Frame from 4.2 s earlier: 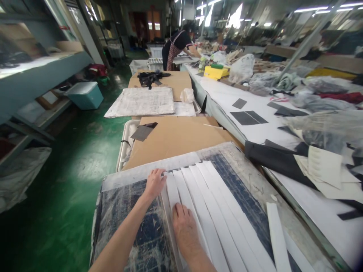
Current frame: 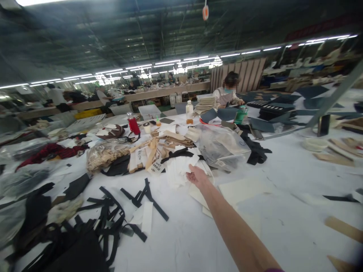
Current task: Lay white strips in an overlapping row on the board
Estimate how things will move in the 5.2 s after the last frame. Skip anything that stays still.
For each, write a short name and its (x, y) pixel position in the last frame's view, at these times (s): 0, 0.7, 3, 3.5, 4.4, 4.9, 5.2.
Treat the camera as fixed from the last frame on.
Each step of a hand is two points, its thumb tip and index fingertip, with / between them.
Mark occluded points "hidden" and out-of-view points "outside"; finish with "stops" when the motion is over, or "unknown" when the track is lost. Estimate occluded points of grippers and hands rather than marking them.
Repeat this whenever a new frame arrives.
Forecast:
white strip bundle: (193, 162) outside hidden hidden hidden hidden hidden
right hand: (190, 165)/(189, 166) outside unknown

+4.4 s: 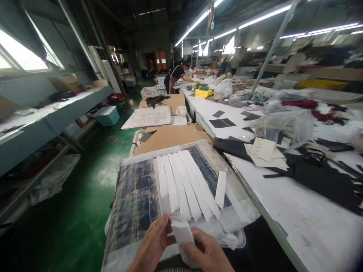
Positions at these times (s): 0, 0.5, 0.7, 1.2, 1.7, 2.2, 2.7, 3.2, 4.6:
white strip bundle: (184, 238) (179, 215) (181, 218) (179, 205) (177, 203) (177, 204) (177, 205) (193, 222) (213, 225)
left hand: (170, 215)/(179, 220) (176, 205)/(176, 206) (172, 190)/(171, 195) (168, 177)/(167, 181) (169, 176)/(168, 178) (169, 176)/(167, 179) (169, 176)/(168, 177) (172, 184)/(173, 179) (212, 219)/(215, 205)
right hand: (184, 243)/(178, 241) (180, 220)/(178, 222) (180, 217)/(177, 219) (178, 199)/(178, 207) (176, 197)/(177, 204) (177, 198)/(181, 204) (179, 202)/(181, 206) (193, 221)/(190, 225) unknown

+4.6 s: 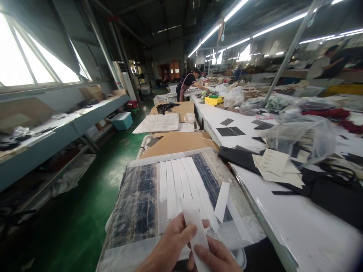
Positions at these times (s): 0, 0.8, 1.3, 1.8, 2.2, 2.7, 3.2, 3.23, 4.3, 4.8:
white strip bundle: (196, 233) (152, 206) (201, 261) (196, 260) (201, 251) (199, 243) (196, 241) (195, 238) (184, 245) (189, 246)
left hand: (195, 226)/(202, 214) (144, 188)/(150, 184) (202, 244)/(211, 238) (198, 230)/(210, 232) (196, 226)/(201, 222) (202, 220)/(210, 230) (195, 228)/(196, 206) (192, 226)/(195, 207) (141, 192)/(146, 189) (183, 220)/(194, 218)

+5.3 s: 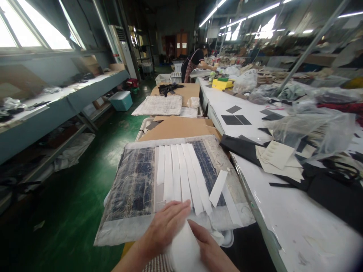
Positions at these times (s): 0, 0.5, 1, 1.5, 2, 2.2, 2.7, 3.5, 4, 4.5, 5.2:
white strip bundle: (185, 248) (163, 198) (153, 184) (152, 175) (153, 172) (153, 172) (159, 172) stops
left hand: (184, 219)/(184, 207) (160, 183)/(165, 184) (152, 169)/(157, 168) (151, 164)/(156, 166) (151, 156)/(155, 157) (151, 155)/(155, 157) (158, 156)/(159, 155) (161, 155)/(160, 152) (162, 156)/(163, 156) stops
right hand: (181, 230)/(176, 234) (163, 193)/(157, 199) (151, 172)/(148, 178) (150, 168)/(147, 175) (151, 170)/(148, 178) (152, 170)/(149, 178) (159, 172)/(163, 173) (162, 171)/(165, 169) (162, 171)/(163, 170) (162, 173)/(162, 171) (161, 171)/(160, 172)

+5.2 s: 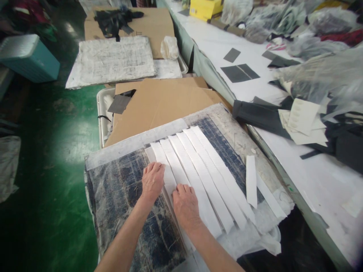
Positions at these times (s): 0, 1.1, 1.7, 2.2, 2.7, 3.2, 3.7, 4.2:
white strip bundle: (171, 189) (176, 206) (177, 208) (178, 211) (184, 221) (200, 240) stops
left hand: (164, 171)/(166, 169) (163, 171)/(165, 168) (164, 171)/(165, 168) (159, 187)/(166, 183) (172, 202)/(177, 196) (172, 207)/(179, 198) (172, 215)/(166, 205) (175, 214)/(172, 204)
right hand: (176, 195)/(174, 197) (174, 182)/(173, 184) (175, 180)/(173, 184) (175, 181)/(173, 184) (179, 185)/(177, 181) (250, 219)/(243, 214) (249, 188)/(242, 177) (242, 185)/(236, 177)

